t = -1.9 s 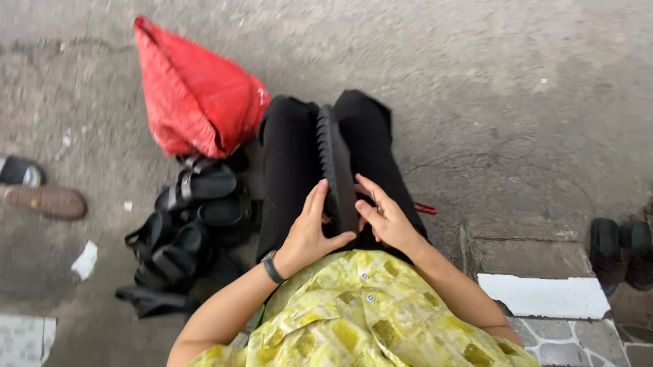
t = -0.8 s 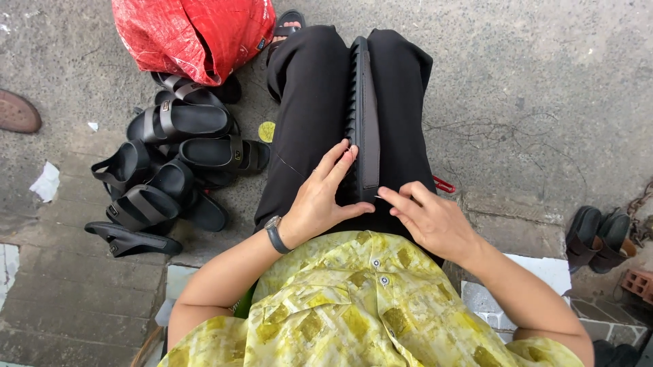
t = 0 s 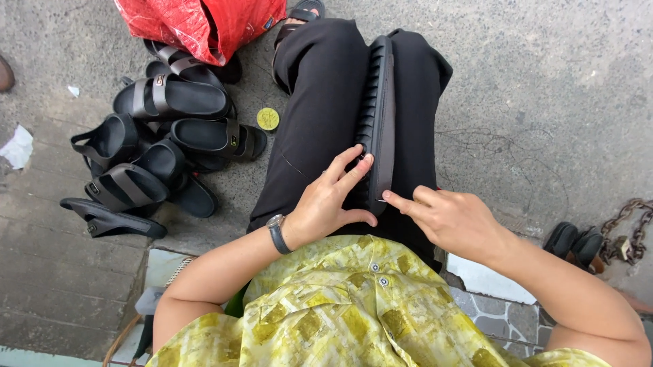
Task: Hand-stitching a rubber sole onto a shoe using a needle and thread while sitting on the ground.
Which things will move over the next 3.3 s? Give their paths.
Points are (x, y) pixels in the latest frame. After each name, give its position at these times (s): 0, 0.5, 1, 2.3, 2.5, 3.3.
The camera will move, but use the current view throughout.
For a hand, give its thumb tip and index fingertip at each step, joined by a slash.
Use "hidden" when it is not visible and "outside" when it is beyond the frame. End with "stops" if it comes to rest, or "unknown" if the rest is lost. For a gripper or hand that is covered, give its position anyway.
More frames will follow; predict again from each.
black sandal with ribbed rubber sole: (377, 124) (378, 123) (378, 123) (375, 140) stops
wooden-handled stitching awl: (408, 206) (407, 206) (405, 211) (391, 220) stops
left hand: (378, 227)/(372, 155) (377, 224)/(372, 154) (378, 227)/(371, 154) (374, 243)/(372, 178) (372, 246)/(372, 181) (368, 242)/(369, 180)
right hand: (412, 210)/(383, 194) (408, 210)/(387, 195) (406, 215)/(382, 199) (385, 229)/(371, 214) stops

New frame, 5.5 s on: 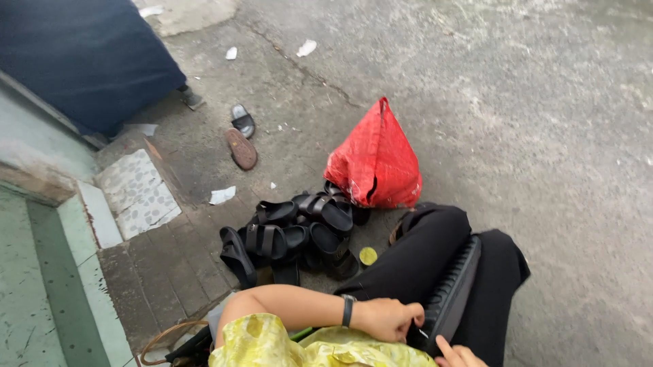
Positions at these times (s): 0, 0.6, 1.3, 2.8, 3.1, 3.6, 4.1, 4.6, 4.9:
wooden-handled stitching awl: (447, 350) (453, 353) outside (461, 358) (465, 362) (468, 361) (463, 359) (450, 356) (451, 356)
thin dark sewing thread: hidden (410, 341) (466, 364) hidden (374, 315) (369, 297) stops
right hand: (441, 357)/(439, 336) (440, 357)/(441, 335) outside (449, 354)/(448, 337) (452, 351)/(449, 345) outside/(451, 340) outside/(447, 337) (436, 357)/(439, 341) (450, 363)/(441, 343)

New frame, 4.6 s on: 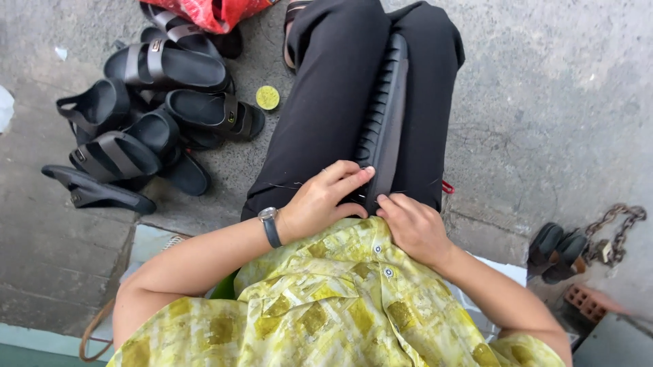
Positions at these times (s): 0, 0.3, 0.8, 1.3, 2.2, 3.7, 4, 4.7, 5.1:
wooden-handled stitching awl: (394, 207) (396, 210) (390, 204) (394, 208) (452, 214) (576, 241) (524, 236) (421, 226) (411, 202)
thin dark sewing thread: (286, 186) (286, 186) (286, 186) (339, 201) (387, 201) (418, 201) (335, 199) (346, 197) (323, 148)
left hand: (369, 214)/(371, 169) (368, 216)/(368, 172) (364, 215)/(363, 172) (342, 222)/(333, 223) (384, 211)/(390, 188) (384, 200)/(380, 201) (324, 117)/(305, 117) (387, 150)/(395, 177) (325, 77)/(328, 60)
right hand: (381, 214)/(379, 197) (396, 218)/(382, 201) (383, 213)/(374, 197) (379, 215)/(380, 199) (459, 223)/(430, 202) outside/(643, 222) (605, 235)/(619, 236) (403, 222)/(391, 217) (409, 210)/(389, 190)

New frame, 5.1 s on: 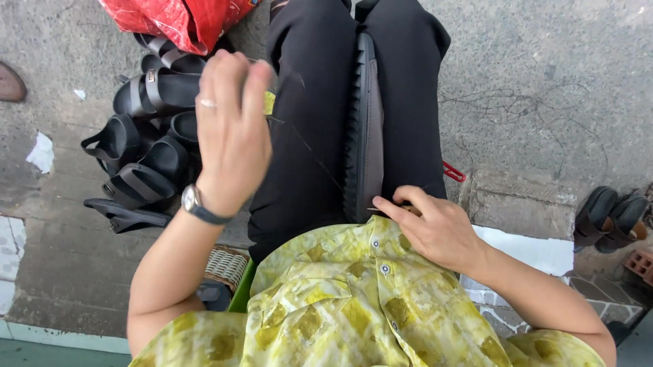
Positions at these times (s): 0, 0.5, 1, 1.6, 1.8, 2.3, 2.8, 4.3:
black sandal with ribbed rubber sole: (364, 127) (364, 127) (364, 126) (377, 138) (376, 133) (370, 134) stops
wooden-handled stitching awl: (402, 210) (400, 212) (395, 211) (387, 229) (388, 221) (388, 224) (384, 223) hidden
thin dark sewing thread: (314, 158) (302, 149) (302, 149) (302, 149) (302, 149) (302, 149) (353, 223) (411, 194)
left hand: (283, 105)/(283, 86) (359, 223)/(351, 183) (360, 220)/(354, 180) (356, 234)/(352, 202) (359, 232)/(352, 200) (355, 231)/(347, 198) (341, 232)/(349, 229) (359, 238)/(341, 220)
right hand: (400, 218)/(377, 200) (401, 221)/(373, 202) (394, 219)/(374, 201) (373, 232)/(366, 218) (379, 230)/(371, 213) (384, 229)/(362, 211) (374, 227)/(372, 207) (589, 174)/(582, 166)

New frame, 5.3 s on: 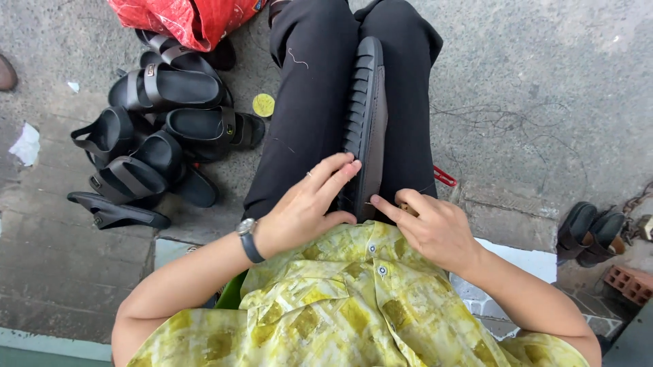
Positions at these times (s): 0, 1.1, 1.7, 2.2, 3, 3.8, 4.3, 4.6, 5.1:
black sandal with ribbed rubber sole: (365, 127) (361, 127) (367, 128) (366, 125) (366, 123) (366, 129) (364, 128) (367, 123) (366, 111)
wooden-handled stitching awl: (402, 207) (380, 207) (406, 207) (393, 207) (418, 210) (414, 212) (406, 209) (401, 207) (398, 201)
thin dark sewing thread: hidden (343, 198) (308, 188) (278, 179) hidden (358, 213) (364, 165) (368, 137) (345, 151)
left hand: (358, 214)/(358, 162) (347, 208)/(348, 195) (321, 176)/(323, 158) (360, 208)/(354, 179) (369, 209)/(369, 183) (365, 222)/(357, 227) (354, 222)/(350, 204) (353, 208)/(351, 218) (324, 79)/(334, 124)
right hand: (401, 215)/(374, 197) (373, 213)/(368, 195) (408, 215)/(381, 196) (387, 214)/(371, 197) (415, 217)/(390, 197) (416, 215)/(410, 206) unknown

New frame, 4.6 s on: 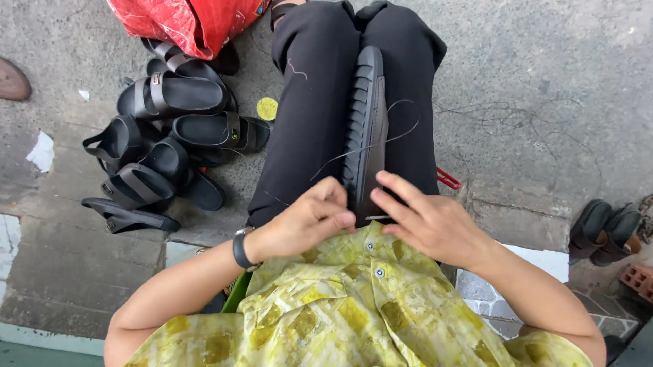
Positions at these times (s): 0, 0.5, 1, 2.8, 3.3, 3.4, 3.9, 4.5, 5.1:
wooden-handled stitching awl: (400, 218) (399, 210) (399, 206) (428, 220) (415, 212) (415, 218) (432, 223) (383, 208) (400, 209)
thin dark sewing thread: (367, 147) (344, 162) (393, 155) (393, 155) hidden hidden hidden (340, 197) (326, 197)
left hand: (353, 218)/(351, 227) (321, 92)/(332, 135) (355, 213)/(350, 183) unknown
right hand: (389, 222)/(375, 194) (389, 216)/(376, 208) (401, 217)/(378, 198) (443, 140)/(467, 97) (390, 202)/(386, 188) (394, 214)/(384, 183) (516, 158)/(516, 140) (381, 219)/(371, 200) (401, 216)/(392, 205)

